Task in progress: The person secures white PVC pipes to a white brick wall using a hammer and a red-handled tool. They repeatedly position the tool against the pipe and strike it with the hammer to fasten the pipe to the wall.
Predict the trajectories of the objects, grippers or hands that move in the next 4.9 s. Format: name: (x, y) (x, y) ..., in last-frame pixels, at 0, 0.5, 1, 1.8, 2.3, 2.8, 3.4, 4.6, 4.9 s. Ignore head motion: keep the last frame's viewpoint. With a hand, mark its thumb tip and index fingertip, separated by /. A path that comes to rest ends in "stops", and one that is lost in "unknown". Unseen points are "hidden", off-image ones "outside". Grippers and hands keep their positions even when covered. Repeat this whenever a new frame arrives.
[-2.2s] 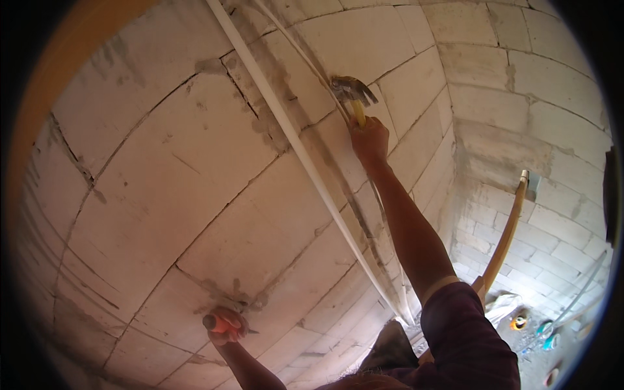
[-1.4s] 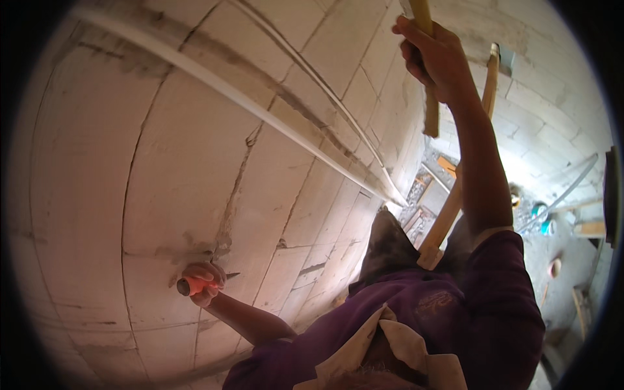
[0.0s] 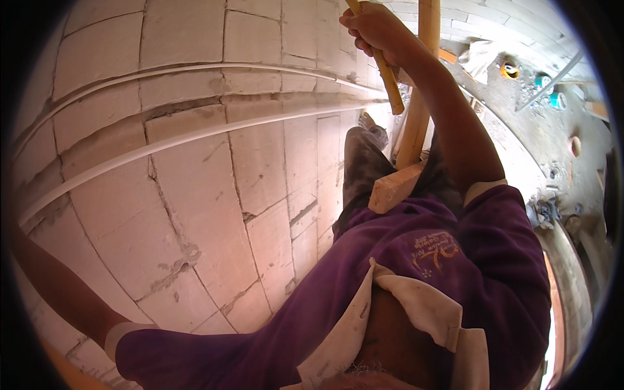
claw hammer with yellow handle: (371, 39) (370, 11) (368, 11) (366, 6) (364, 6) (363, 3) (369, 7) stops
thin white PVC pipe: (224, 65) (224, 65) (128, 76) (87, 98) (87, 98) (79, 109) (90, 135) (49, 208) (49, 208)
right hand: (342, 14)/(347, 23) (355, 21)/(358, 26) (355, 18)/(357, 19) (356, 19)/(357, 18) (355, 18)/(356, 20) (354, 11)/(356, 12) (356, 16)/(358, 17) stops

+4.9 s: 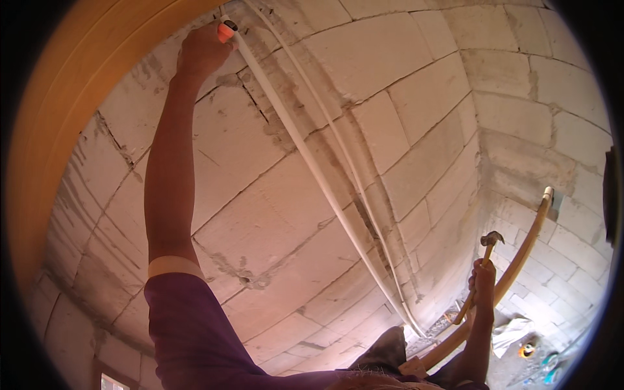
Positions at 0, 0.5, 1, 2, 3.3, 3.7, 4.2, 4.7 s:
claw hammer with yellow handle: (486, 260) (485, 260) (485, 261) (488, 258) (363, 145) (341, 130) (339, 129) (348, 119)
red-handled chisel: (222, 34) (192, 48) (221, 17) (241, 36) (278, 50) (283, 45) (278, 45) (272, 47)
left hand: (230, 45)/(221, 32) (215, 30)/(206, 31) (231, 29)/(217, 31) (249, 44)/(249, 22) (264, 60)/(287, 37) (265, 55)/(283, 34) (263, 54)/(279, 29) (261, 57)/(274, 34)
right hand: (477, 261)/(477, 263) (476, 261)/(476, 262) (477, 261)/(477, 263) (480, 259)/(478, 260) (355, 158)/(346, 154) (331, 144)/(330, 140) (335, 136)/(325, 138) (351, 131)/(353, 109)

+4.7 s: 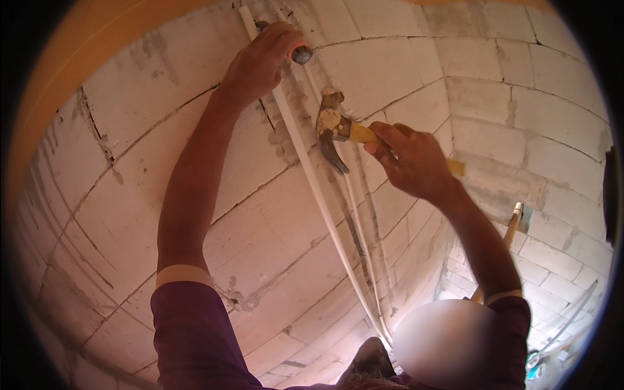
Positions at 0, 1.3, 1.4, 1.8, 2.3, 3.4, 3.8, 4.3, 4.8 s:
claw hammer with yellow handle: (366, 135) (353, 119) (333, 96) (354, 99) (343, 98) (376, 105) (403, 124) (392, 85) (395, 62)
red-handled chisel: (293, 49) (304, 45) (300, 48) (297, 44) (294, 34) (292, 40) (294, 32) (270, 5) (288, 17)
left hand: (277, 57)/(301, 35) (282, 54)/(311, 32) (281, 54)/(309, 32) (281, 47)/(305, 27) (281, 39)/(300, 19) (275, 47)/(295, 22) (279, 42)/(295, 13) (261, 10)/outside (281, 24)/(287, 5)
right hand: (369, 147)/(371, 126) (347, 123)/(323, 127) (337, 102)/(316, 113) (355, 105)/(327, 116) (333, 109)/(320, 113) (371, 109)/(363, 120) (410, 126)/(412, 112) (399, 94)/(401, 85) (389, 67)/(391, 53)

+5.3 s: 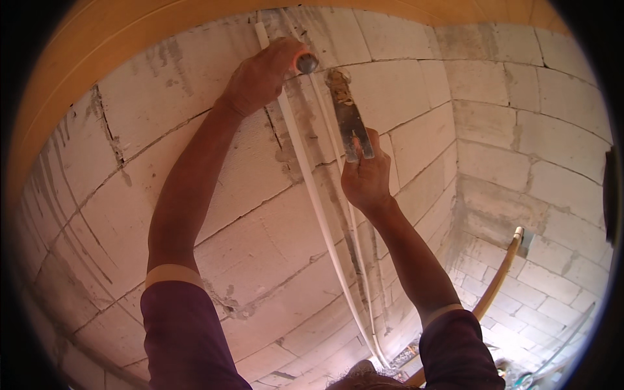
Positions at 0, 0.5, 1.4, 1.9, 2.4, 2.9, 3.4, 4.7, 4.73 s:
claw hammer with yellow handle: (355, 132) (369, 126) (370, 137) (378, 135) (373, 131) (359, 125) (434, 189) (441, 181) (439, 171)
red-handled chisel: (299, 58) (302, 52) (301, 63) (300, 64) (300, 65) (299, 68) (308, 100) (273, 15) (272, 16)
left hand: (282, 66)/(299, 42) (285, 61)/(301, 36) (286, 66)/(304, 42) (284, 68)/(301, 46) (285, 68)/(302, 45) (280, 72)/(300, 49) (298, 103)/(317, 92) (278, 0)/outside (277, 0)/outside
right hand: (344, 151)/(351, 131) (342, 143)/(332, 126) (344, 142)/(344, 133) (347, 144)/(343, 130) (342, 146)/(338, 131) (355, 143)/(355, 133) (431, 198)/(418, 204) (443, 183)/(433, 190) (441, 174)/(431, 182)

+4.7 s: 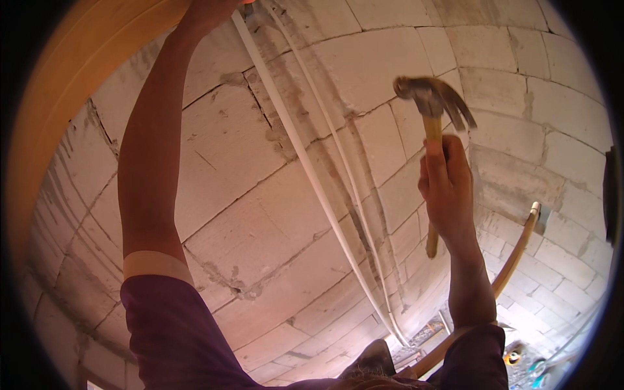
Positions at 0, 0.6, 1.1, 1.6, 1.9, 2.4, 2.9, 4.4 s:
claw hammer with yellow handle: (433, 138) (316, 8) (342, 87) (394, 116) (425, 51) (422, 58) hidden (425, 53)
right hand: (435, 141)/(426, 151) outside outside (336, 0)/(345, 7) (417, 46)/(416, 71) (419, 58)/(420, 84) (365, 17)/(376, 28) (411, 36)/(417, 53)

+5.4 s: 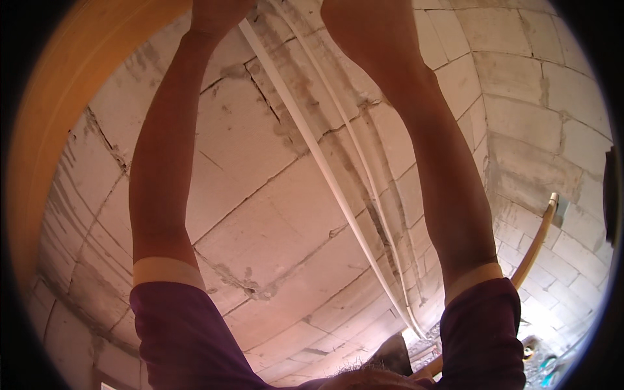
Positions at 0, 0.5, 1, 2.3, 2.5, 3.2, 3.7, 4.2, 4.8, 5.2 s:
claw hammer with yellow handle: (421, 74) (411, 93) (474, 117) (391, 67) (375, 57) (375, 59) (439, 85) (420, 82) (379, 53) (377, 50)
right hand: outside outside (470, 14)/(467, 38) outside outside outside (434, 13)/(431, 20) (412, 24)/(408, 32) outside outside

